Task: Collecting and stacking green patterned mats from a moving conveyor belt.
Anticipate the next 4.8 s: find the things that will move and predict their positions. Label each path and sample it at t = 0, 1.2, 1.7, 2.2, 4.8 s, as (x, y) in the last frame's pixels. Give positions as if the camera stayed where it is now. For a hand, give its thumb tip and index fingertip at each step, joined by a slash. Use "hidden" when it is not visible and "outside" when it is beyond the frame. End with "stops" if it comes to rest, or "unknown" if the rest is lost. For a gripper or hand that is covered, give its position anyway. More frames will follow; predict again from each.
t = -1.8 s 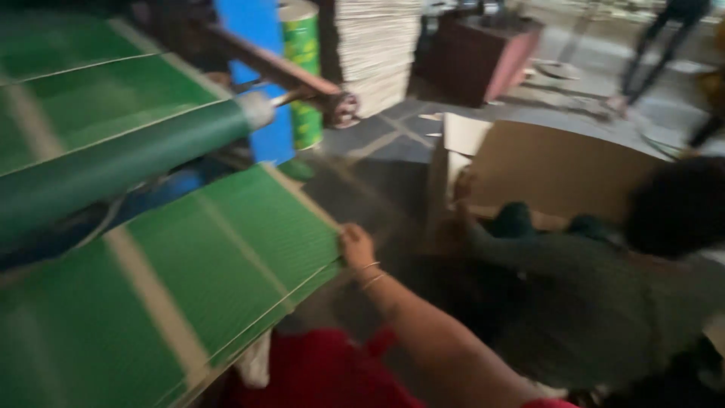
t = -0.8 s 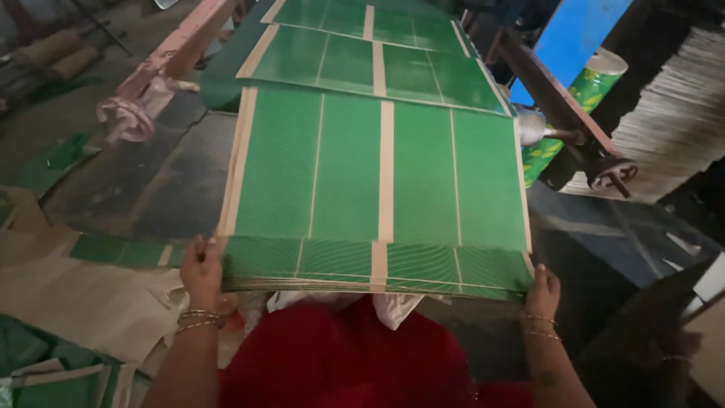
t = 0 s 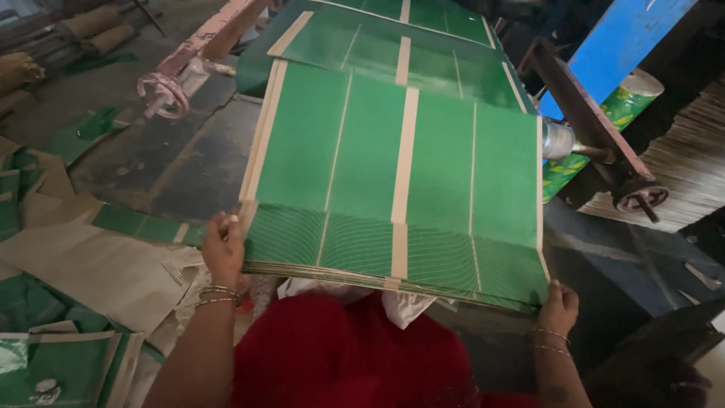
stack of green patterned mats: (401, 232) (395, 219) (401, 220) (395, 213) (397, 219)
left hand: (235, 219)/(224, 214) (223, 214)/(229, 216) (231, 213)/(228, 218) (227, 213)/(208, 202) unknown
right hand: (555, 282)/(557, 284) (542, 287)/(545, 283) (552, 290)/(552, 287) (550, 285)/(553, 285) (546, 300)/(552, 292)

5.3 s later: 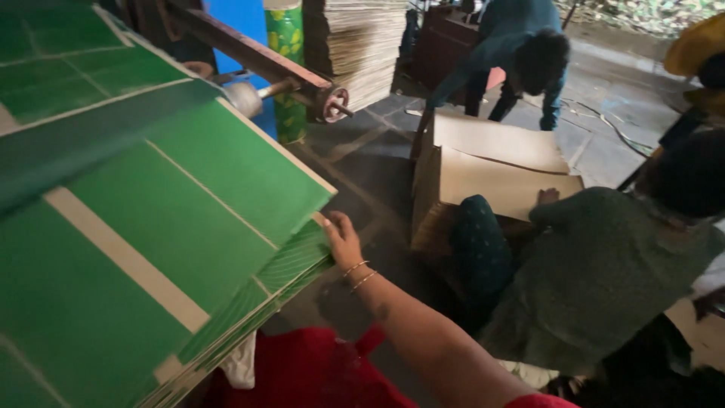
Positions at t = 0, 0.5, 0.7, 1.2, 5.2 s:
stack of green patterned mats: (136, 289) (163, 285) (149, 294) (127, 281) (90, 309)
right hand: (327, 223)/(329, 215) (333, 227)/(332, 221) (348, 213)/(339, 209) (337, 205)/(339, 196) (324, 222)/(328, 215)

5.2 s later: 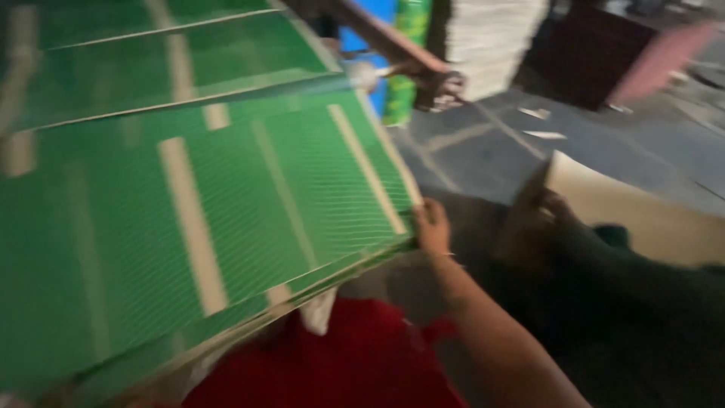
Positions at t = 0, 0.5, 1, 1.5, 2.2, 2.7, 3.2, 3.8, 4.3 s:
stack of green patterned mats: (221, 232) (239, 214) (259, 216) (270, 229) (236, 229) (203, 221) (240, 191) (244, 210) (264, 268)
left hand: (35, 392)/(36, 386) (36, 361)/(6, 357) (26, 368)/(47, 349) (70, 349)/(41, 338) (40, 333)/(8, 319) outside (102, 289)/(94, 286) (90, 299)/(95, 305) (85, 359)/(54, 345)
right hand: (417, 204)/(422, 199) (429, 190)/(430, 185) (429, 188)/(431, 184) (427, 189)/(429, 178) (404, 197)/(416, 173) (318, 204)/(301, 188) (326, 180)/(314, 157) (354, 184)/(330, 169) (331, 297)/(304, 251)

